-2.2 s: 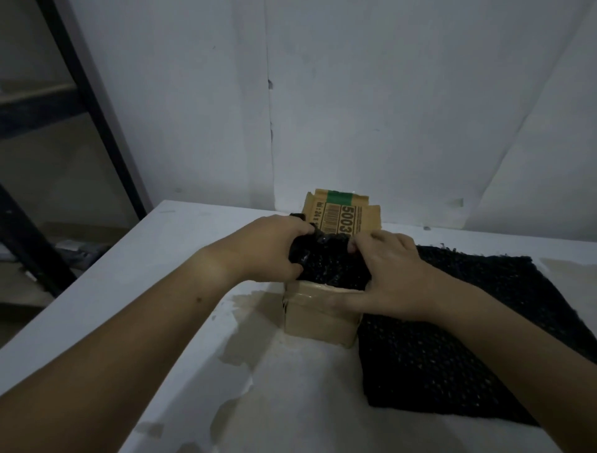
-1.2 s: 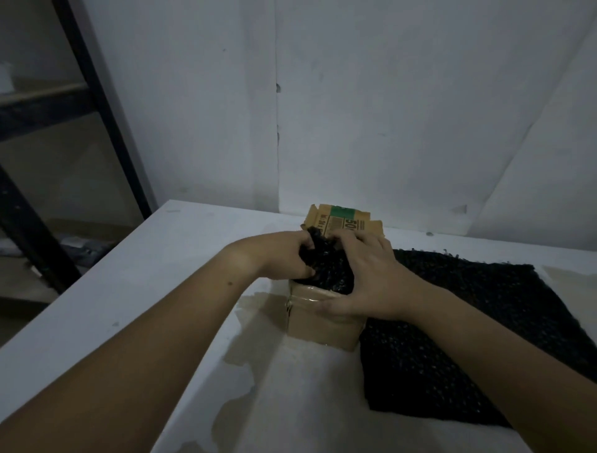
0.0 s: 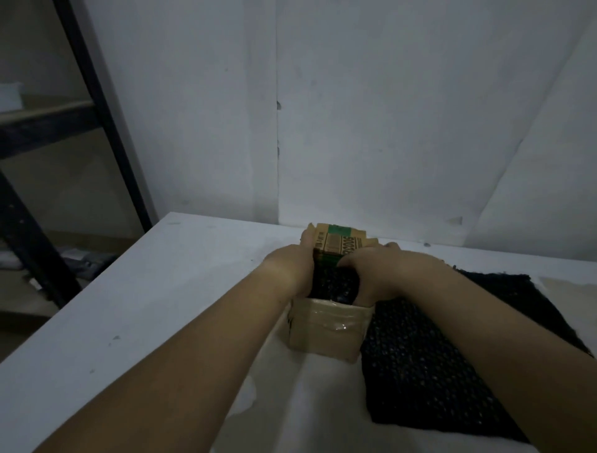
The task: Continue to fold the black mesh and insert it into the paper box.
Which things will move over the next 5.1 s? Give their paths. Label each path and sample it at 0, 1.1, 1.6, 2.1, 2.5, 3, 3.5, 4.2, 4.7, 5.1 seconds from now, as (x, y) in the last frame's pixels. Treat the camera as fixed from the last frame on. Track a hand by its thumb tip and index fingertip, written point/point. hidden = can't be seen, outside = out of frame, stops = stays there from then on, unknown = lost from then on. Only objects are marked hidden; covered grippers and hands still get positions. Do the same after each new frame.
black mesh sheet: (334, 283) (337, 285) (332, 279) (336, 283) (338, 282) (342, 285) (357, 300) (357, 300) (357, 300) hidden
black mesh sheet: (443, 360) (443, 360) (443, 360) (443, 360) (443, 360) (443, 360) (443, 360) (514, 337) (535, 249) (359, 258)
left hand: (301, 279)/(306, 229) (307, 299)/(302, 281) (307, 289)/(303, 275) (322, 282)/(314, 276) (310, 290)/(315, 272) (308, 289)/(324, 267) (440, 360)/(450, 343) (495, 390)/(451, 304) (414, 255)/(432, 239) (286, 265)/(288, 262)
right hand: (346, 309)/(332, 261) (358, 304)/(343, 273) (348, 294)/(334, 257) (359, 296)/(339, 269) (363, 283)/(359, 274) (369, 292)/(360, 285) (480, 343)/(482, 315) (575, 303)/(574, 308) outside/(581, 188) (415, 218)/(420, 236)

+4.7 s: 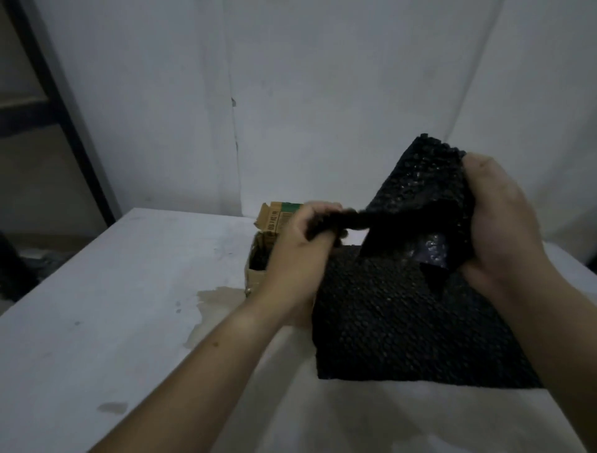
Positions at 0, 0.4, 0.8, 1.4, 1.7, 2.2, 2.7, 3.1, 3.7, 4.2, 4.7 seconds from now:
black mesh sheet: (415, 210) (288, 228) (279, 272) (281, 275) (280, 282) (277, 276) (272, 274) (275, 274) (284, 275) (285, 275) (282, 279)
left hand: (337, 225)/(346, 209) (225, 235)/(228, 234) (259, 243)/(255, 228) (274, 263)/(264, 239) (279, 271)/(271, 240) (272, 271)/(270, 264) (269, 269)/(268, 251) (276, 269)/(263, 235) (277, 273)/(276, 245) (276, 270)/(278, 246) (274, 270)/(283, 254)
right hand: (461, 156)/(446, 162) (334, 193)/(339, 209) (288, 292)/(295, 244) (294, 258)/(305, 238) (281, 273)/(293, 241) (275, 270)/(291, 249) (269, 266)/(272, 249) (272, 262)/(271, 241) (300, 272)/(304, 253) (298, 262)/(311, 231) (296, 264)/(301, 245)

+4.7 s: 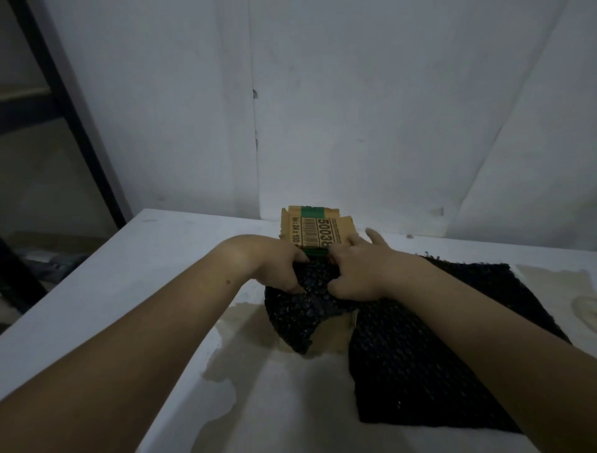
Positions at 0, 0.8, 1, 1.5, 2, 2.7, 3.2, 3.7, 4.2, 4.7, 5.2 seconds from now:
black mesh sheet: (312, 299) (310, 300) (308, 295) (309, 299) (310, 298) (298, 286) (299, 279) (311, 275) (314, 274) (311, 276) (320, 281)
small cardboard box: (331, 333) (331, 333) (331, 333) (331, 333) (331, 333) (331, 333) (331, 333) (331, 333) (331, 333) (331, 333) (312, 312)
left hand: (306, 291)/(312, 269) (308, 287)/(311, 261) (308, 284)/(310, 255) (306, 287)/(311, 261) (305, 288)/(311, 263) (279, 307)/(276, 295) (286, 284)/(279, 267) (291, 282)/(278, 228) (284, 279)/(299, 263) (293, 282)/(294, 280) (288, 290)/(282, 263)
right hand: (330, 283)/(333, 259) (355, 321)/(368, 312) (347, 301)/(349, 290) (339, 330)/(364, 291) (331, 330)/(328, 271) (330, 285)/(329, 282) (317, 320)/(317, 312) (319, 303)/(317, 283) (323, 293)/(340, 280) (319, 302)/(296, 255) (309, 284)/(294, 262)

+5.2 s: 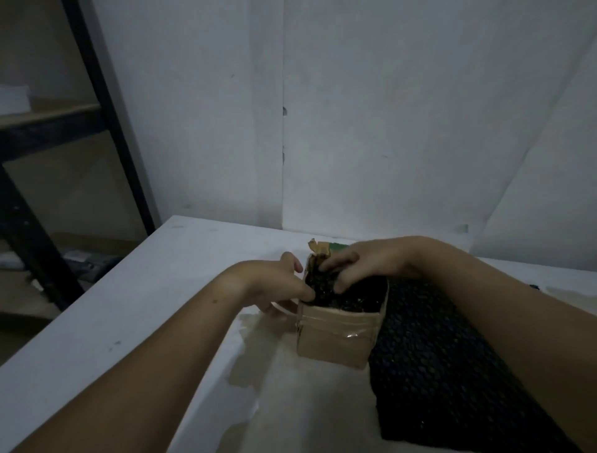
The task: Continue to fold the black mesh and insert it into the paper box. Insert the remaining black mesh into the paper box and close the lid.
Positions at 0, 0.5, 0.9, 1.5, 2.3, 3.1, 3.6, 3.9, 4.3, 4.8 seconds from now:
black mesh sheet: (343, 293) (343, 303) (347, 297) (347, 293) (349, 294) (366, 311) (366, 311) (366, 311) (366, 311) hidden
black mesh sheet: (457, 364) (457, 364) (457, 364) (457, 364) (457, 364) (457, 364) (513, 376) (533, 397) (582, 335) (376, 291)
small cardboard box: (340, 323) (337, 324) (340, 321) (346, 336) stops
left hand: (312, 300)/(306, 274) (315, 288)/(329, 298) (317, 298)/(304, 281) (326, 311)/(325, 280) (333, 311)/(321, 291) (368, 281)/(354, 256) (451, 383)/(445, 341) (486, 402)/(471, 360) (517, 329)/(504, 280) (381, 285)/(351, 226)
right hand: (334, 295)/(318, 274) (311, 308)/(320, 283) (318, 308)/(315, 278) (365, 316)/(369, 283) (364, 319)/(347, 244) (429, 313)/(409, 266) (502, 374)/(512, 375) (582, 354)/(581, 359) outside (402, 215)/(397, 239)

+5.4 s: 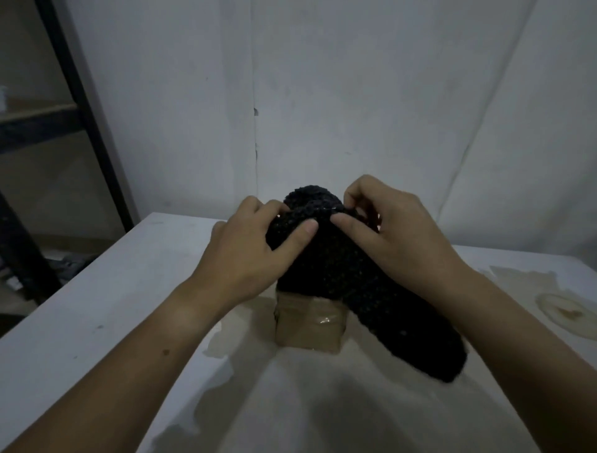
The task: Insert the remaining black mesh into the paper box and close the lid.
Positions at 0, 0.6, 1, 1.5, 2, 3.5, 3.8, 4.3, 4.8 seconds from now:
black mesh sheet: (345, 276) (316, 290) (322, 297) (320, 298) (320, 297) (329, 295) (325, 299) (329, 290) (322, 299)
left hand: (312, 221)/(296, 215) (303, 286)/(303, 248) (320, 282)/(299, 276) (307, 270)/(306, 235) (315, 284)/(306, 280) (329, 285)/(303, 283) stops
right hand: (336, 214)/(352, 212) (326, 277)/(325, 266) (324, 277)/(327, 266) (328, 277)/(333, 260) (329, 282)/(334, 268) (345, 273)/(338, 256) (330, 282)/(336, 277) (338, 263)/(339, 246) (334, 271)/(334, 276)

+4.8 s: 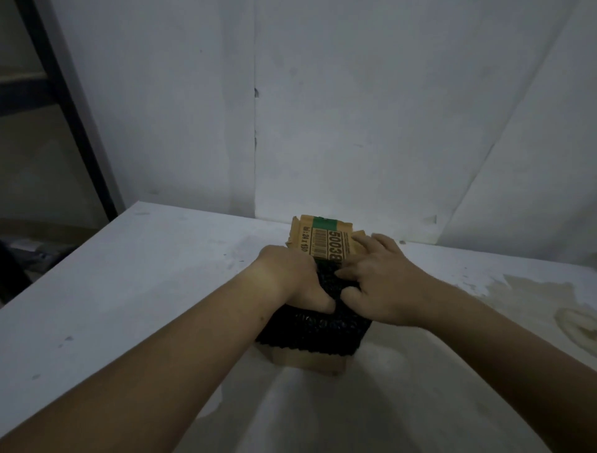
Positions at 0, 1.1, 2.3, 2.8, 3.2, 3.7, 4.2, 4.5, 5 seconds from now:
black mesh sheet: (326, 316) (329, 314) (325, 312) (326, 315) (327, 310) (329, 308) (313, 307) (308, 296) (315, 291)
small cardboard box: (322, 238) (322, 238) (322, 238) (322, 238) (322, 238) (316, 358) (315, 359) (314, 344) (314, 344)
left hand: (333, 304)/(304, 290) (321, 306)/(317, 286) (322, 303)/(307, 299) (324, 305)/(311, 297) (324, 306)/(311, 294) (326, 306)/(319, 285) (280, 322)/(261, 266) (270, 306)/(271, 287) (295, 296)/(291, 292)
right hand: (343, 286)/(340, 288) (356, 294)/(350, 273) (358, 338)/(364, 320) (350, 308)/(344, 312) (347, 359)/(345, 339) (348, 344)/(369, 325) (349, 353)/(373, 320) (353, 345)/(346, 320) (343, 343)/(330, 317)

